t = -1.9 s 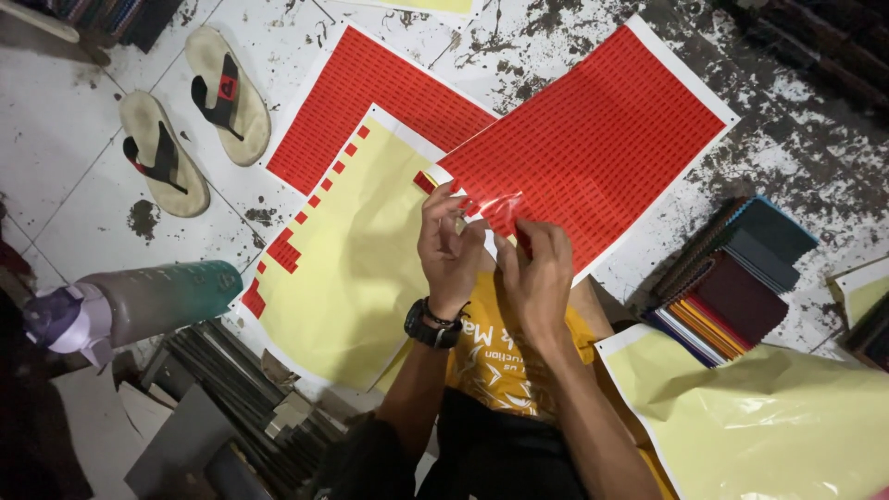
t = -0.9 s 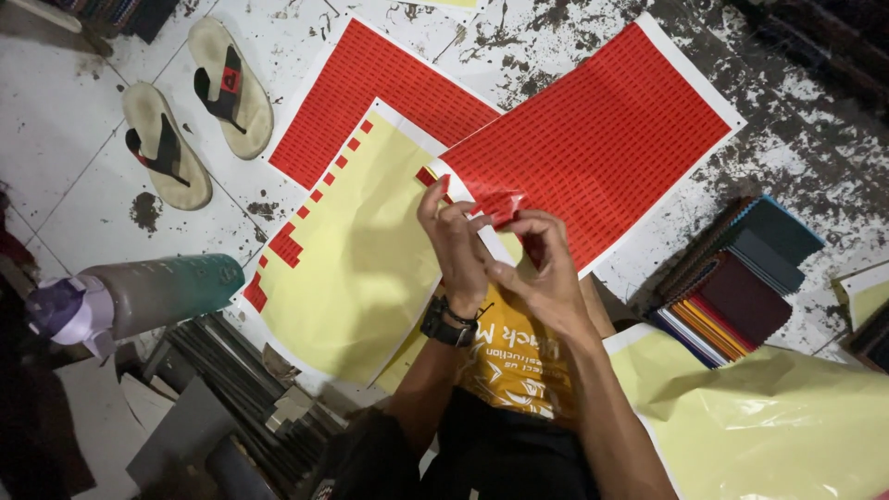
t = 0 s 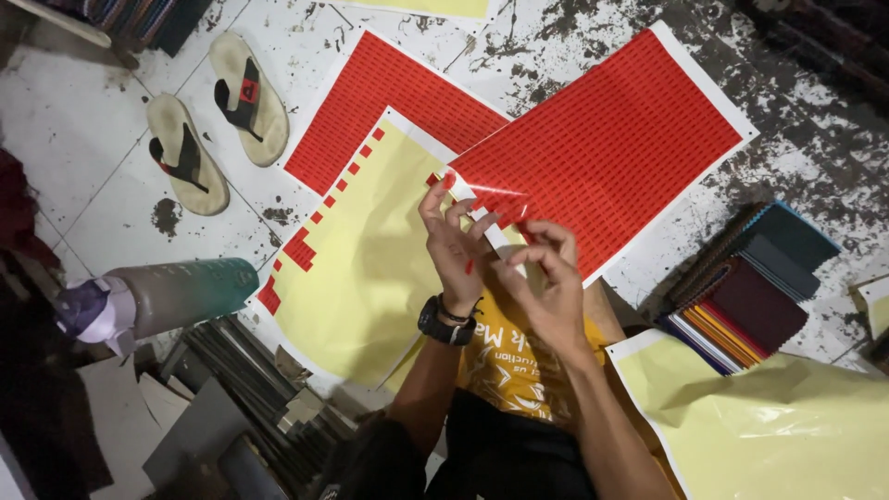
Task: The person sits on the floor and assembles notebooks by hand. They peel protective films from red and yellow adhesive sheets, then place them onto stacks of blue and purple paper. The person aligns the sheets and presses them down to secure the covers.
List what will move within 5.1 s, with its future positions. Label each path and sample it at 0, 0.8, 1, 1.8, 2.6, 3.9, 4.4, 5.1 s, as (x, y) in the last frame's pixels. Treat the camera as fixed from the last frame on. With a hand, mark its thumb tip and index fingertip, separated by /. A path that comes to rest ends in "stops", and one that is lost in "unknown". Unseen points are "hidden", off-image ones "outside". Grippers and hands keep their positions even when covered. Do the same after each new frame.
red label sheet with white border: (600, 156) (560, 156) stops
small red sticker: hidden (791, 338) (834, 354) (788, 215) hidden hidden hidden hidden
small red sticker: hidden (840, 301) (880, 317) hidden hidden (826, 225) (789, 224) (793, 224)
left hand: (432, 219)/(445, 184) (791, 308)/(783, 333) (830, 321)/(817, 344) (740, 204)/(756, 203) (752, 214)/(767, 217) (793, 223)/(847, 212) (750, 210)/(794, 193) (777, 214)/(788, 221)
right hand: (498, 268)/(510, 262) (793, 349)/(795, 337) (836, 369)/(836, 360) (797, 225)/(790, 224) (782, 227)/(775, 224) (811, 240)/(807, 235) (788, 240)/(780, 238) (805, 240)/(808, 220)

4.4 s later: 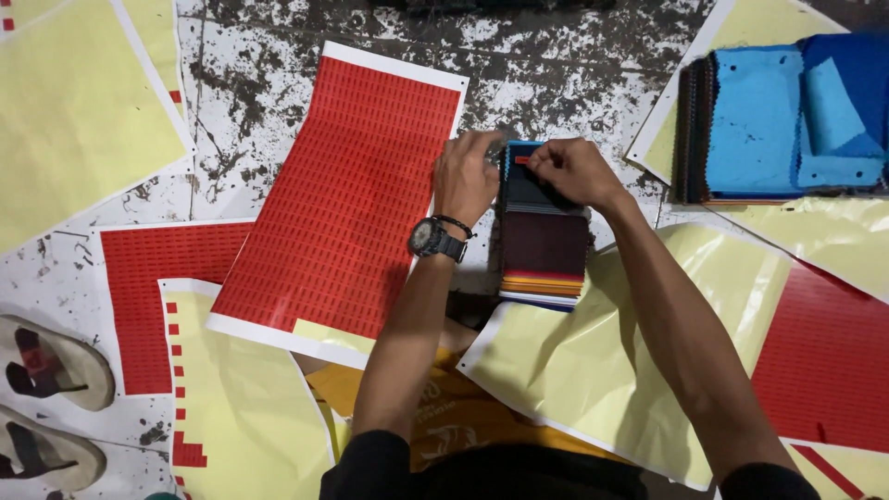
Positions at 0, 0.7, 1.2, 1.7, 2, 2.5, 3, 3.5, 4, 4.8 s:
left hand: (487, 170)/(503, 136) (506, 159)/(521, 156) (490, 165)/(501, 151) (508, 150)/(516, 127) (513, 156)/(524, 131) (500, 153)/(510, 134) (494, 167)/(509, 163) (494, 167)/(507, 163) (504, 164)/(515, 163) (479, 153)/(492, 131)
right hand: (535, 169)/(531, 170) (550, 158)/(541, 140) (555, 152)/(560, 158) (541, 180)/(537, 176) (538, 175)/(535, 172) (543, 164)/(539, 165) (529, 160)/(532, 162) (527, 160)/(527, 160) (537, 165)/(535, 153) (537, 199)/(538, 182)

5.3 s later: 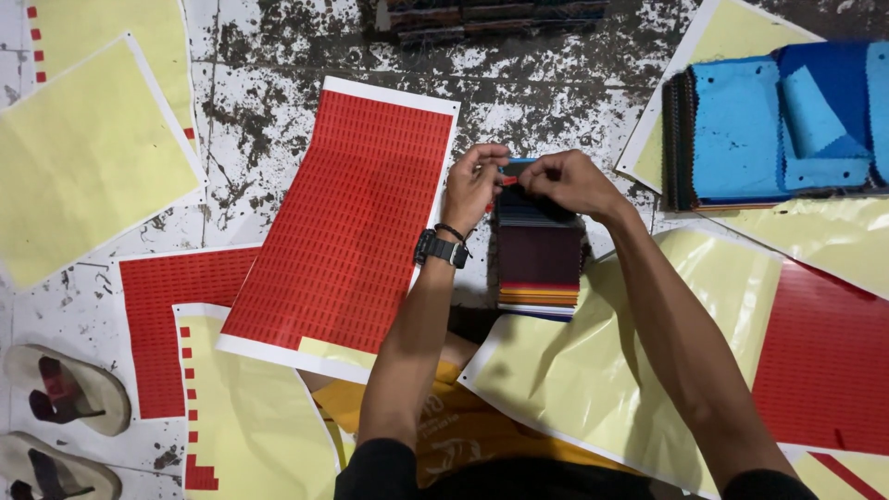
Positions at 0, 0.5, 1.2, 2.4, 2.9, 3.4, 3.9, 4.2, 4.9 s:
small red sticker: hidden hidden hidden hidden (505, 198) (515, 177) (518, 170) (519, 178) (524, 187)
left hand: (490, 166)/(505, 149) (492, 165)/(507, 150) (480, 184)/(492, 176) (492, 180)/(503, 162) (511, 152)/(518, 141) (484, 170)/(488, 162) (490, 181)/(499, 176) (506, 180)/(503, 172) (515, 184)/(511, 169)
right hand: (526, 184)/(518, 184) (521, 186)/(515, 186) (520, 176)/(522, 177) (536, 180)/(532, 171) (515, 198)/(509, 196) (522, 181)/(524, 185) (529, 170)/(529, 172) (530, 183)/(527, 184) (528, 185)/(531, 192)

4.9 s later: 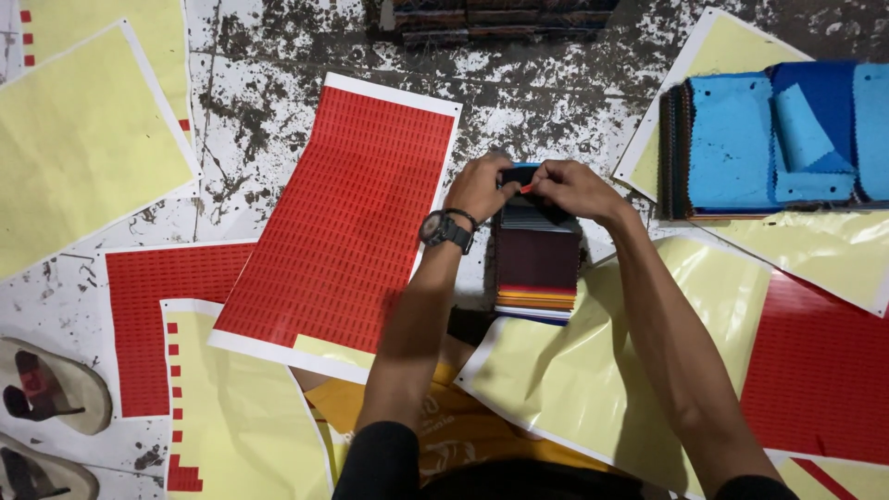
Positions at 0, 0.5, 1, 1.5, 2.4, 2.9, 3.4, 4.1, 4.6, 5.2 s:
small red sticker: (526, 189) (528, 191) (516, 178) (515, 176) (513, 172) hidden hidden hidden hidden hidden
small red sticker: hidden hidden hidden hidden hidden (514, 198) (518, 193) (510, 175) stops
left hand: (518, 186)/(514, 171) (519, 187)/(515, 170) (478, 162)/(480, 154) (489, 184)/(507, 178) (481, 177)/(491, 160) (516, 149)/(527, 141) (505, 142)/(514, 144) (483, 163)/(482, 152) (504, 176)/(496, 159) (508, 179)/(495, 160)
right hand: (531, 187)/(533, 194) (537, 189)/(534, 195) (526, 183)/(521, 181) (510, 181)/(512, 181) (534, 172)/(541, 171) (519, 199)/(514, 196) (519, 196)/(518, 197) (518, 174)/(522, 180) (511, 176)/(514, 177) (535, 177)/(531, 170)

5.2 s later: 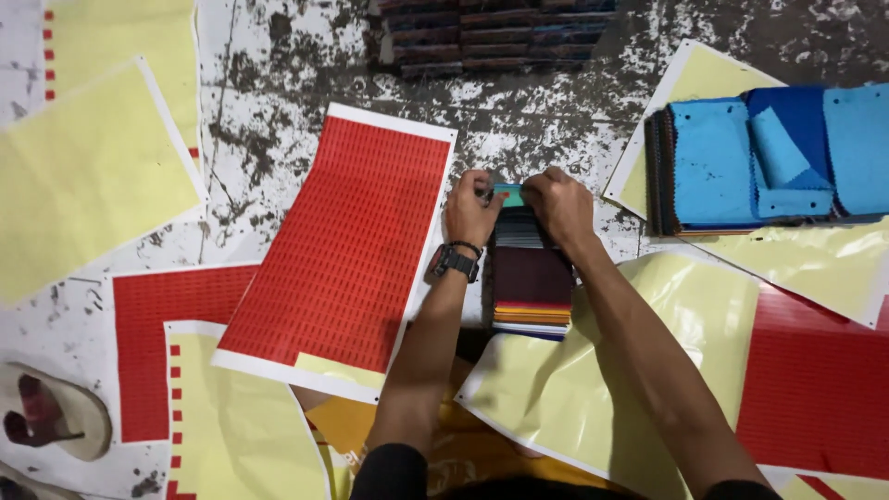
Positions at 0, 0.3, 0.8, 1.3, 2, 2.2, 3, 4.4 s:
multicolored fabric swatch stack: (532, 261) (531, 261) (529, 260) (534, 260) (531, 259) (531, 257) (531, 274) (527, 289)
left hand: (502, 200)/(488, 181) (503, 199)/(494, 183) (510, 183)/(523, 194) (500, 197)/(498, 217) (505, 232)/(497, 188) (496, 196)/(498, 185) (530, 246)/(529, 238) (544, 266)/(554, 243)
right hand: (528, 197)/(523, 191) (524, 197)/(524, 194) (532, 228)/(530, 211) (539, 249)/(517, 190) (527, 199)/(513, 173) (543, 212)/(533, 186) (497, 340)/(492, 324) (539, 317)/(525, 315)

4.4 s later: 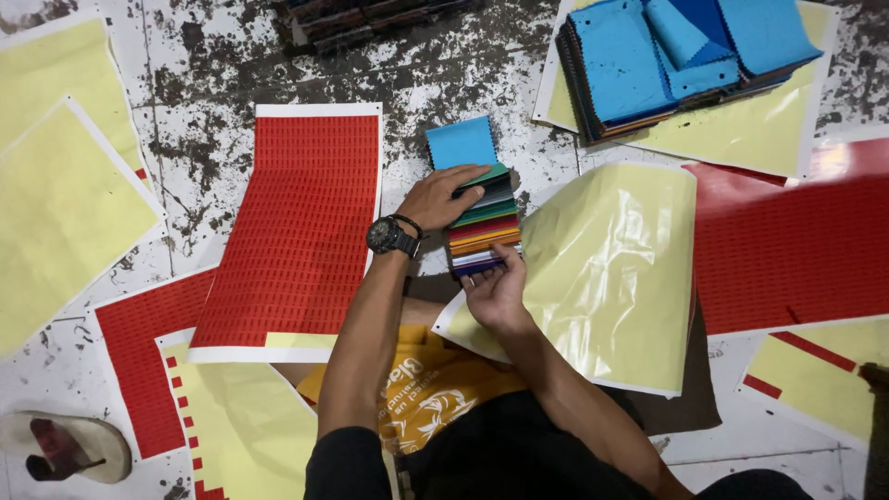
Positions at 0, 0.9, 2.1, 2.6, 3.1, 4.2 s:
multicolored fabric swatch stack: (482, 219) (481, 217) (472, 174) (476, 183) (480, 184) outside
left hand: (482, 186)/(490, 165) (483, 188)/(490, 168) (453, 116)/(437, 108) (458, 144)/(437, 107) (500, 221)/(447, 171) outside
right hand: (496, 240)/(487, 245) (500, 247)/(494, 246) (481, 132)/(483, 120) (477, 163)/(474, 138) (474, 159)/(480, 137) outside

